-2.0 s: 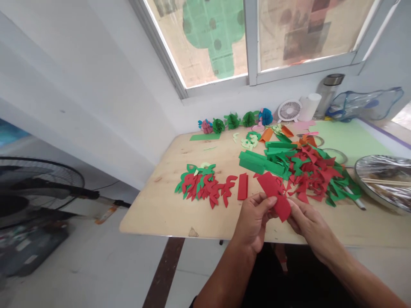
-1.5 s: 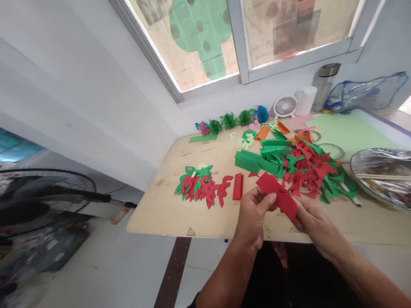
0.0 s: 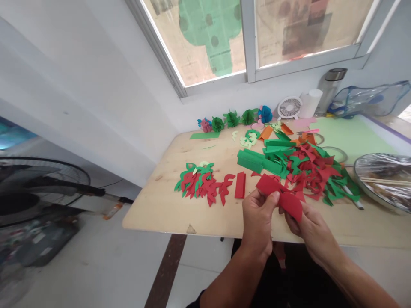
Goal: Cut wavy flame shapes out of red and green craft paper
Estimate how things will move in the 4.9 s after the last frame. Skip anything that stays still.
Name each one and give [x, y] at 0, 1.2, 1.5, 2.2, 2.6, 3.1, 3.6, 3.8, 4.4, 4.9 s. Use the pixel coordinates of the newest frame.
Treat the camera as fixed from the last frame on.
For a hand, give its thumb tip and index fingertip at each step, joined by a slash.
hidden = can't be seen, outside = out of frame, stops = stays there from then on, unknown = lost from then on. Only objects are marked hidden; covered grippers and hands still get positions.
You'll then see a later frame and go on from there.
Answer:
folded red paper piece: [280, 196] [261, 198] [262, 199] [283, 197] [275, 198] [252, 200] [254, 200] [260, 199] [268, 199] [257, 198]
small black thread snips: hidden [268, 196] [272, 196] [289, 195] [282, 195] [262, 197] [264, 196] [270, 196] [275, 195] [266, 195]
left hand: [281, 192]/[281, 189] [262, 193]/[264, 189] [265, 191]/[267, 186] [291, 191]/[289, 187] [281, 190]/[279, 188] [257, 192]/[258, 192] [259, 193]/[260, 191] [267, 192]/[267, 189] [273, 188]/[270, 190] [262, 190]/[260, 190]
right hand: [285, 201]/[287, 217] [268, 197]/[268, 215] [272, 199]/[274, 218] [289, 197]/[295, 216] [282, 196]/[292, 217] [261, 195]/[272, 217] [263, 196]/[275, 218] [269, 196]/[276, 214] [275, 195]/[283, 215] [265, 194]/[277, 214]

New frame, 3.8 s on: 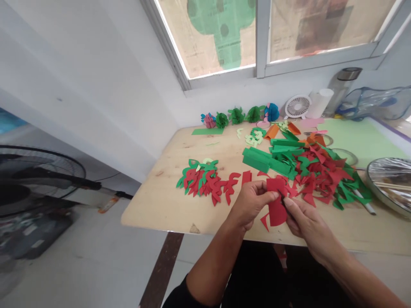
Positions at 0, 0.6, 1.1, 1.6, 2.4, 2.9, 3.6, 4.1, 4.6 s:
folded red paper piece: [276, 202] [284, 202] [272, 201] [265, 202] [285, 206] [282, 208] [274, 210] [282, 211] [275, 207]
small black thread snips: [283, 198] [289, 198] [279, 197] [273, 198] [289, 199] [287, 199] [281, 198] [288, 198] [285, 197]
left hand: [285, 195]/[283, 191] [291, 191]/[285, 192] [279, 193]/[275, 192] [272, 194]/[269, 195] [290, 193]/[282, 197] [287, 195]/[280, 197] [280, 194]/[275, 197] [290, 195]/[284, 198] [277, 190]/[274, 195]
right hand: [283, 198]/[290, 218] [290, 197]/[297, 218] [280, 196]/[291, 217] [273, 195]/[284, 217] [290, 199]/[293, 217] [286, 197]/[294, 217] [281, 197]/[290, 217] [288, 196]/[298, 217] [285, 192]/[290, 211]

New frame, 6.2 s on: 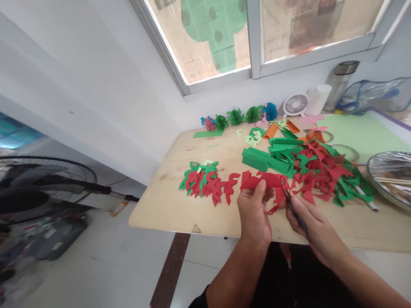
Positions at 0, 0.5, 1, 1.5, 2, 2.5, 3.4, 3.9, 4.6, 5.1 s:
folded red paper piece: [266, 181] [261, 183] [274, 183] [278, 183] [277, 183] [271, 183] [273, 182] [280, 184] [277, 185] [275, 189]
small black thread snips: [295, 210] [279, 205] [290, 204] [294, 205] [292, 203] [284, 199] [285, 196] [292, 198] [303, 199] [295, 183]
left hand: [266, 181]/[265, 185] [262, 182]/[264, 183] [277, 182]/[277, 185] [279, 183]/[280, 186] [279, 182]/[280, 185] [268, 181]/[270, 187] [269, 180]/[272, 186] [278, 182]/[280, 187] [270, 182]/[271, 189] [273, 193]/[269, 195]
right hand: [291, 199]/[294, 217] [277, 194]/[280, 215] [287, 194]/[293, 218] [292, 195]/[299, 221] [291, 195]/[297, 219] [283, 195]/[285, 215] [285, 192]/[285, 213] [291, 192]/[290, 213] [297, 201]/[296, 212] [278, 191]/[295, 197]

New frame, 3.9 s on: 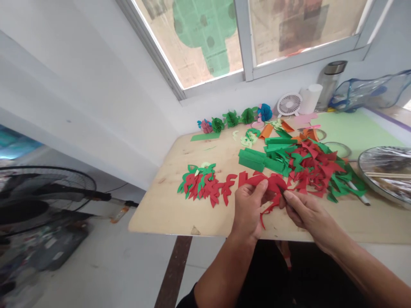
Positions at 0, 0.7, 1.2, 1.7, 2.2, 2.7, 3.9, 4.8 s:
folded red paper piece: [272, 182] [269, 184] [268, 187] [257, 178] [267, 178] [273, 179] [259, 186] [268, 188]
small black thread snips: [284, 195] [295, 196] [287, 181] [271, 200] [274, 197] [277, 194] [266, 198] [277, 198]
left hand: [270, 180]/[272, 185] [262, 181]/[264, 188] [265, 192]/[262, 194] [256, 186]/[255, 188] [266, 184]/[263, 188] [271, 186]/[268, 192] [256, 186]/[253, 189] [265, 186]/[267, 192]
right hand: [283, 190]/[283, 210] [289, 198]/[289, 209] [270, 189]/[287, 194] [269, 194]/[270, 211] [274, 191]/[278, 211] [278, 193]/[282, 211] [265, 197]/[266, 216] [276, 197]/[282, 214]

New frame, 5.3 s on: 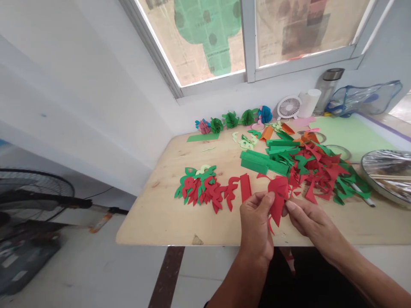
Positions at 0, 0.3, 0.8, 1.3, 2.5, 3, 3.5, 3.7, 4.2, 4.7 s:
folded red paper piece: [278, 194] [277, 195] [284, 195] [296, 195] [275, 196] [279, 194] [293, 199] [287, 197] [277, 196] [283, 188]
small black thread snips: [286, 204] [285, 204] [291, 203] [300, 202] hidden [290, 196] [312, 190] [318, 192] [296, 201] [302, 197]
left hand: [278, 192]/[276, 199] [275, 195]/[275, 200] [282, 195]/[282, 200] [293, 194]/[292, 200] [270, 193]/[268, 199] [272, 191]/[270, 195] [290, 194]/[286, 198] [282, 191]/[279, 195] [271, 189]/[267, 193] [285, 201]/[282, 205]
right hand: [284, 201]/[297, 221] [284, 203]/[294, 224] [290, 202]/[298, 221] [300, 201]/[308, 221] [280, 200]/[287, 219] [290, 198]/[300, 217] [296, 196]/[302, 203] [300, 193]/[304, 200] [281, 205]/[283, 211] [287, 200]/[291, 206]

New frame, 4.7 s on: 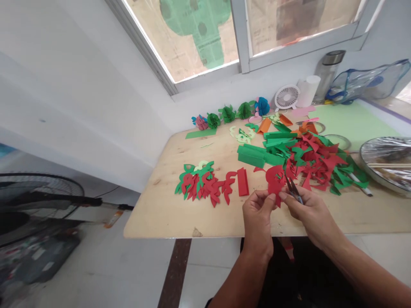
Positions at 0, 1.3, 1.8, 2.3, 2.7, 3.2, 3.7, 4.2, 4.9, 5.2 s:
folded red paper piece: [275, 181] [283, 184] [281, 183] [286, 183] [288, 184] [285, 185] [280, 186] [278, 186] [282, 180] [274, 177]
small black thread snips: [293, 190] [292, 208] [289, 206] [291, 204] [292, 204] [288, 201] [284, 199] [290, 201] [299, 177] [288, 194]
left hand: [276, 194]/[274, 198] [277, 192]/[272, 193] [276, 191]/[272, 194] [279, 192]/[277, 194] [281, 192]/[278, 195] [279, 193]/[275, 194] [274, 193]/[272, 197] [269, 190]/[267, 194] [282, 192]/[278, 195] [275, 188]/[271, 190]
right hand: [279, 193]/[283, 198] [288, 198]/[284, 215] [284, 196]/[282, 211] [288, 196]/[288, 214] [291, 198]/[288, 215] [288, 197]/[286, 217] [284, 198]/[285, 217] [287, 204]/[286, 215] [291, 183]/[294, 192] [291, 194]/[289, 210]

